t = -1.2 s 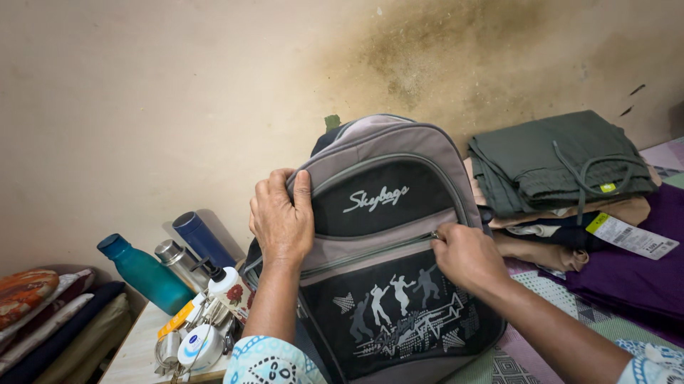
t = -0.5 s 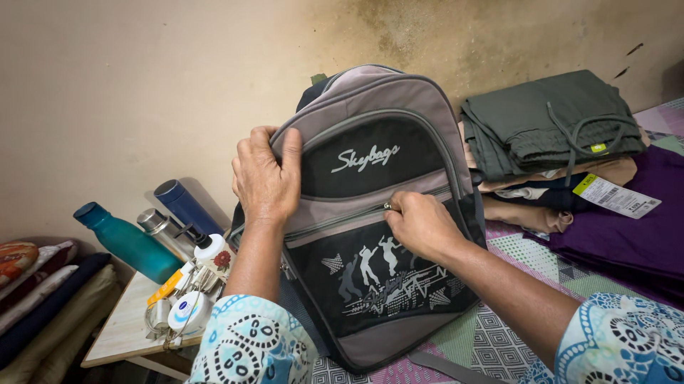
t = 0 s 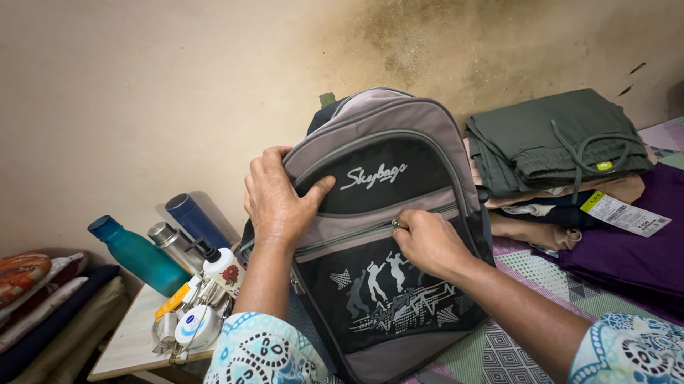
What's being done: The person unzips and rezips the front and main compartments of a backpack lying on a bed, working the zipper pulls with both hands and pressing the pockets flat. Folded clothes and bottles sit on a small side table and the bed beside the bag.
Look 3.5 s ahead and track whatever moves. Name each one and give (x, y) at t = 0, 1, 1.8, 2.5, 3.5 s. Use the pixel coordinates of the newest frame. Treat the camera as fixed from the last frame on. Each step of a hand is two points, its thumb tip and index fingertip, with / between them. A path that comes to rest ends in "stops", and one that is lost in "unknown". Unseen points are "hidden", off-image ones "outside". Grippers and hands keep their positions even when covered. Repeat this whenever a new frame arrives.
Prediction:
grey and black Skybags backpack: (379, 237) (382, 237) (366, 192) stops
left hand: (331, 182)/(287, 150) (323, 193)/(301, 156) (341, 136)/(300, 100) (310, 203)/(274, 168) (356, 275)/(340, 211)
right hand: (396, 231)/(405, 234) (384, 160)/(387, 82) (356, 111)/(382, 38) (409, 169)/(412, 104) (420, 262)/(394, 195)

